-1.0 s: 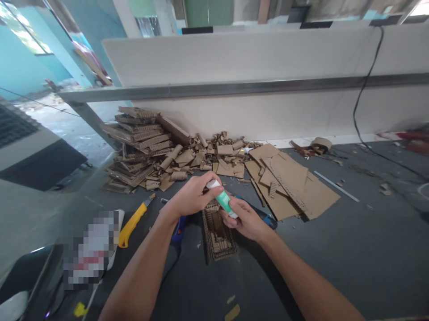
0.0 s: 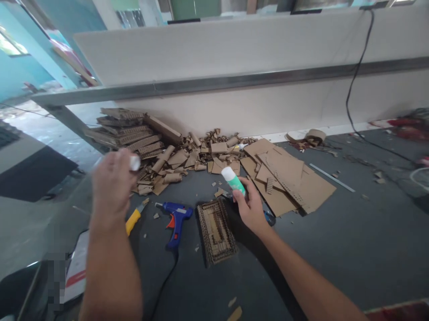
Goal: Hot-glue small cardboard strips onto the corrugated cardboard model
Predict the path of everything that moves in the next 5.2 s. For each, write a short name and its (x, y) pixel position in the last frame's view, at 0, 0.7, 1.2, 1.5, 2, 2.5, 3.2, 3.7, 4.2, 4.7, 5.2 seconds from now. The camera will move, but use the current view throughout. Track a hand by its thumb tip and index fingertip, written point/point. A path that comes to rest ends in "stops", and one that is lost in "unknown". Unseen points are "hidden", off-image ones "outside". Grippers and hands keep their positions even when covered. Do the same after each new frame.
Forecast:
green and white glue stick tube: (235, 183) (236, 185) (220, 187) (222, 189) (221, 184) (231, 190) (227, 188) (225, 190) (225, 185) (230, 181) (221, 195)
right hand: (236, 191)/(234, 181) (237, 191)/(235, 184) (224, 205)/(225, 192) (226, 205)/(220, 201) (234, 196)/(223, 204) (244, 193)/(241, 211) (240, 189)/(233, 210) (234, 189)/(233, 214) (232, 195)/(230, 197) (238, 187)/(237, 195) (229, 200)/(227, 197)

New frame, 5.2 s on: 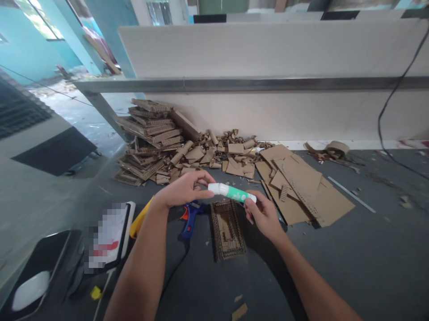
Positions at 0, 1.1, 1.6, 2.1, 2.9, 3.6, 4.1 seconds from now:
green and white glue stick tube: (237, 194) (235, 193) (238, 194) (235, 209) (208, 187) (147, 180) (149, 178)
small white cap: (213, 188) (222, 180) (225, 178) (213, 177) (193, 177) (136, 172) (139, 169)
blue and black utility knife: (278, 221) (278, 221) (278, 221) (278, 221) (278, 221) (245, 202) (252, 206)
left hand: (214, 195)/(214, 188) (227, 175)/(224, 186) (226, 170)/(217, 189) (230, 179)/(220, 198) (206, 186)/(200, 176) (150, 174)/(141, 168) (151, 170)/(142, 169)
right hand: (245, 200)/(242, 197) (246, 194)/(239, 209) (238, 206)/(238, 201) (234, 218)/(233, 205) (230, 217)/(229, 195) (249, 200)/(243, 200) (246, 202)/(241, 201)

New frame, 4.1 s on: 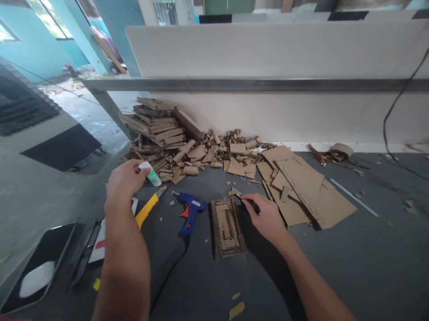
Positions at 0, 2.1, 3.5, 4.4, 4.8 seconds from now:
long translucent hot glue stick: (354, 197) (345, 186) (243, 179) (224, 175) (229, 181)
blue and black utility knife: (253, 205) (265, 216) (265, 216) (260, 194) (259, 194)
left hand: (154, 167)/(145, 166) (210, 189)/(211, 182) (234, 192)/(233, 190) (222, 182)/(219, 187) (227, 186)/(224, 190)
right hand: (247, 201)/(241, 200) (339, 186)/(338, 188) (240, 181)/(241, 182) (260, 198)/(258, 202) (254, 198)/(256, 201)

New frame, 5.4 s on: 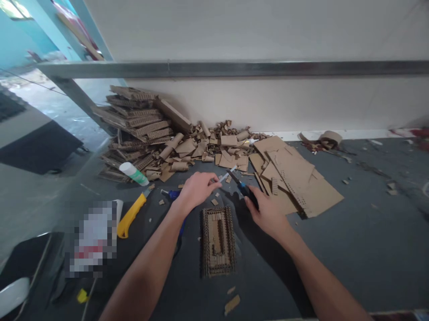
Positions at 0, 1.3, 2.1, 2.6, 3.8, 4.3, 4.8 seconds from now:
blue and black utility knife: (245, 191) (232, 195) stops
right hand: (247, 197)/(244, 188) (251, 217)/(235, 195) (250, 215)/(237, 193) (248, 213)/(236, 193) (246, 212)/(236, 193) stops

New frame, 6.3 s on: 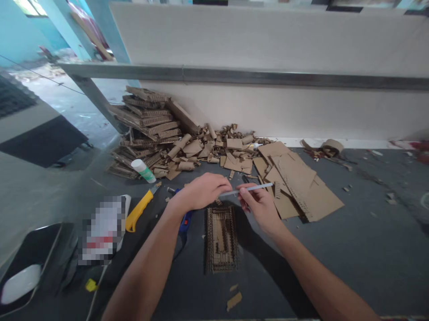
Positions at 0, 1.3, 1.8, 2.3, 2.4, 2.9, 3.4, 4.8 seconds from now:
long translucent hot glue stick: (247, 189) (267, 157) (260, 161) (258, 165) (258, 170) (244, 178) (236, 182) (232, 181)
blue hot glue gun: (185, 219) (185, 219) (190, 216) (194, 202) (196, 203) (195, 197) (196, 193) (198, 185)
left hand: (229, 186)/(231, 195) (190, 203)/(192, 202) (186, 221)/(190, 205) (192, 207)/(198, 195) (194, 207)/(199, 195) (194, 203)/(194, 193) (195, 194)/(197, 187) (197, 183)/(196, 180)
right hand: (241, 189)/(237, 192) (260, 155)/(256, 160) (252, 160)/(250, 165) (246, 170)/(245, 169) (242, 177)/(243, 175) (230, 184)/(232, 184) (224, 189)/(226, 186) (221, 180)/(228, 185)

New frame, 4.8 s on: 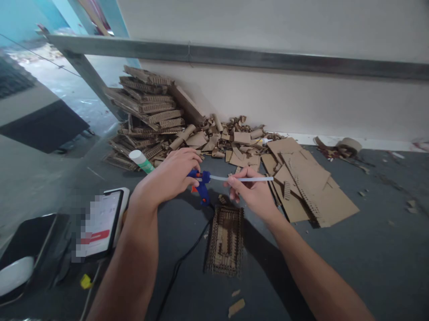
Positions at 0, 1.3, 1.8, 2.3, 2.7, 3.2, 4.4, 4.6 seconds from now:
long translucent hot glue stick: (241, 180) (246, 176) (244, 178) (246, 177) (248, 186) (282, 195) (283, 231) (294, 239)
blue hot glue gun: (201, 182) (209, 182) (208, 184) (211, 183) (211, 183) (243, 184) (240, 221) (245, 220)
left hand: (200, 179)/(200, 176) (204, 182)/(206, 178) (203, 185)/(205, 178) (206, 183)/(205, 180) (208, 180)/(213, 176) (74, 128)/(170, 141) (180, 219)/(206, 209) (180, 222)/(209, 209)
right hand: (229, 178)/(235, 183) (233, 175)/(236, 180) (230, 175)/(235, 185) (232, 175)/(236, 181) (215, 201)/(218, 187) (245, 198)/(236, 194) (238, 263)/(230, 234) (237, 264)/(233, 238)

